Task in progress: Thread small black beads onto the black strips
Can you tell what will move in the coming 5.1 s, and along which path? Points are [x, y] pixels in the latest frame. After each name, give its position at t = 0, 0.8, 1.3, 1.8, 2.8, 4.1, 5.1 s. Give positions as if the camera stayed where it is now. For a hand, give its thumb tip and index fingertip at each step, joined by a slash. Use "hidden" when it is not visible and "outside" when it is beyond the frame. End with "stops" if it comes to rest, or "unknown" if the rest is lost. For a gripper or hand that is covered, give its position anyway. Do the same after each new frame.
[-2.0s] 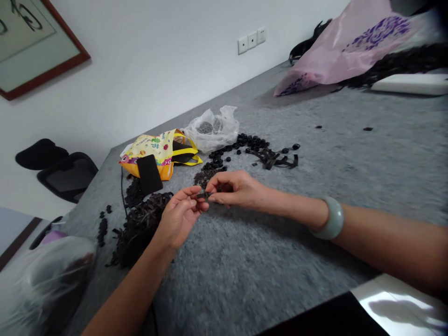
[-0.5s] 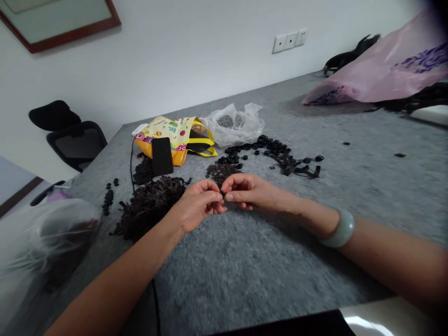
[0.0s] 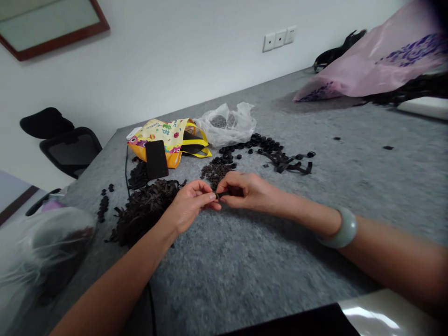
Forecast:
black strip: [218, 197] [220, 195] [220, 193] [217, 193] [215, 189] [220, 188] [215, 188]
left hand: [220, 196]/[211, 193] [217, 198]/[214, 197] [213, 195]/[207, 198] [213, 197]/[203, 197] [214, 191]/[211, 192] [216, 191]/[220, 192] [216, 189]/[213, 186]
right hand: [223, 201]/[219, 198] [221, 199]/[218, 197] [220, 199]/[218, 195] [225, 196]/[221, 193] [216, 192]/[217, 193] [218, 184]/[222, 186] [214, 189]/[215, 190]

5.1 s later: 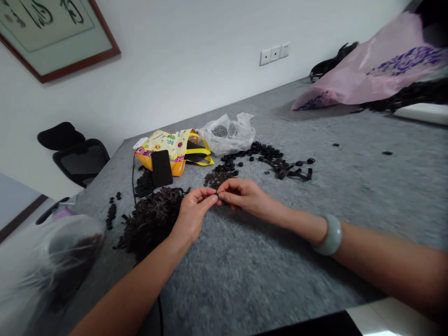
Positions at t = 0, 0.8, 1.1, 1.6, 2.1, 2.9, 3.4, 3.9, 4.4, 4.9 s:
black strip: [218, 195] [218, 194] [220, 194] [219, 196] [217, 198] [270, 172] hidden hidden hidden hidden
black strip: hidden hidden hidden hidden hidden hidden hidden hidden [213, 209] [213, 196]
small black bead: hidden hidden hidden hidden hidden hidden hidden [273, 171] [274, 177] [255, 174]
left hand: [219, 195]/[216, 193] [216, 194]/[214, 193] [219, 196]/[216, 195] [216, 195]/[215, 196] [220, 199]/[216, 199] [190, 187]/[186, 186] [207, 201]/[212, 197] [218, 210]/[223, 211] [223, 211]/[224, 208] [215, 196]/[213, 193]
right hand: [217, 196]/[218, 197] [219, 195]/[223, 198] [221, 197]/[226, 198] [218, 200]/[221, 201] [221, 199]/[225, 200] [276, 174]/[270, 176] [286, 174]/[276, 177] unknown

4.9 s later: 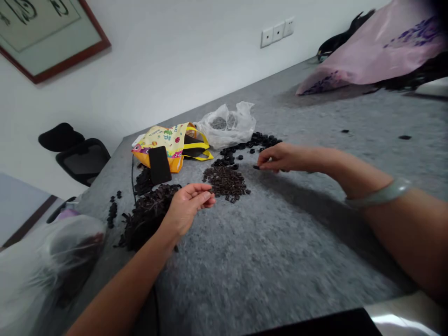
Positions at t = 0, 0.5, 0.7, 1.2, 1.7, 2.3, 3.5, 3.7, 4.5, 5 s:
black strip: [211, 192] [218, 194] [220, 195] [221, 195] [222, 195] [222, 195] [211, 189] [214, 188] [214, 192] [213, 195]
small black bead: [256, 167] [225, 196] [226, 194] [227, 194] [225, 194] [223, 194] [219, 188] [217, 187] [214, 192] [213, 196]
left hand: [213, 193]/[211, 189] [219, 197]/[218, 191] [219, 198]/[219, 192] [219, 199]/[220, 193] [219, 198]/[220, 193] [221, 198]/[220, 195] [206, 187]/[208, 184] [213, 192]/[210, 186] [217, 197]/[208, 196] [215, 202]/[208, 197]
right hand: [262, 169]/[262, 172] [225, 200]/[229, 201] [228, 199]/[231, 199] [232, 198]/[232, 199] [230, 197]/[230, 198] [226, 196]/[227, 199] [222, 190]/[218, 188] [218, 190]/[216, 188] [216, 194]/[213, 196] [215, 198]/[212, 198]

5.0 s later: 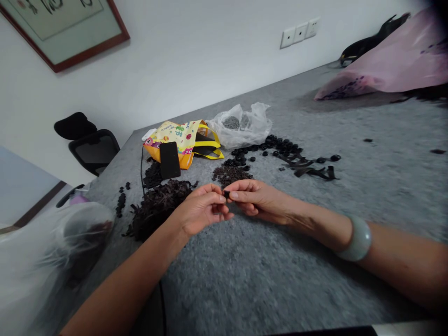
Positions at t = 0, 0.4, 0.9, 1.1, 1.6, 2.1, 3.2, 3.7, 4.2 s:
left hand: [228, 201]/[220, 195] [229, 201]/[221, 195] [231, 201]/[222, 194] [232, 197]/[221, 194] [232, 196]/[226, 194] [231, 198]/[226, 201] [229, 194]/[218, 197] [226, 196]/[216, 198] [233, 192]/[228, 194]

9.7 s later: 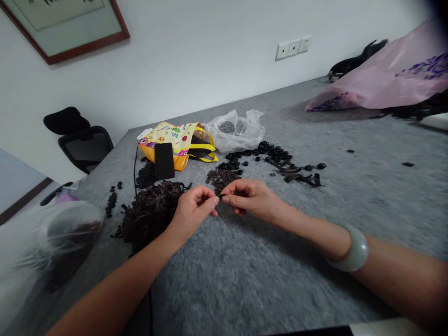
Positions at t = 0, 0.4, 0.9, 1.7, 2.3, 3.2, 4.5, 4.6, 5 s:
black strip: [221, 197] [226, 199] [217, 195] [277, 161] hidden hidden hidden hidden hidden
left hand: [218, 199]/[215, 201] [222, 203]/[226, 200] [214, 199]/[214, 195] [201, 200]/[202, 199] unknown
right hand: [221, 200]/[222, 200] [223, 200]/[227, 201] [223, 194]/[225, 200] [284, 162]/[280, 163] [284, 164]/[280, 167] [233, 192]/[234, 193] [234, 180]/[237, 182] [235, 181]/[241, 185] [234, 185]/[240, 188]

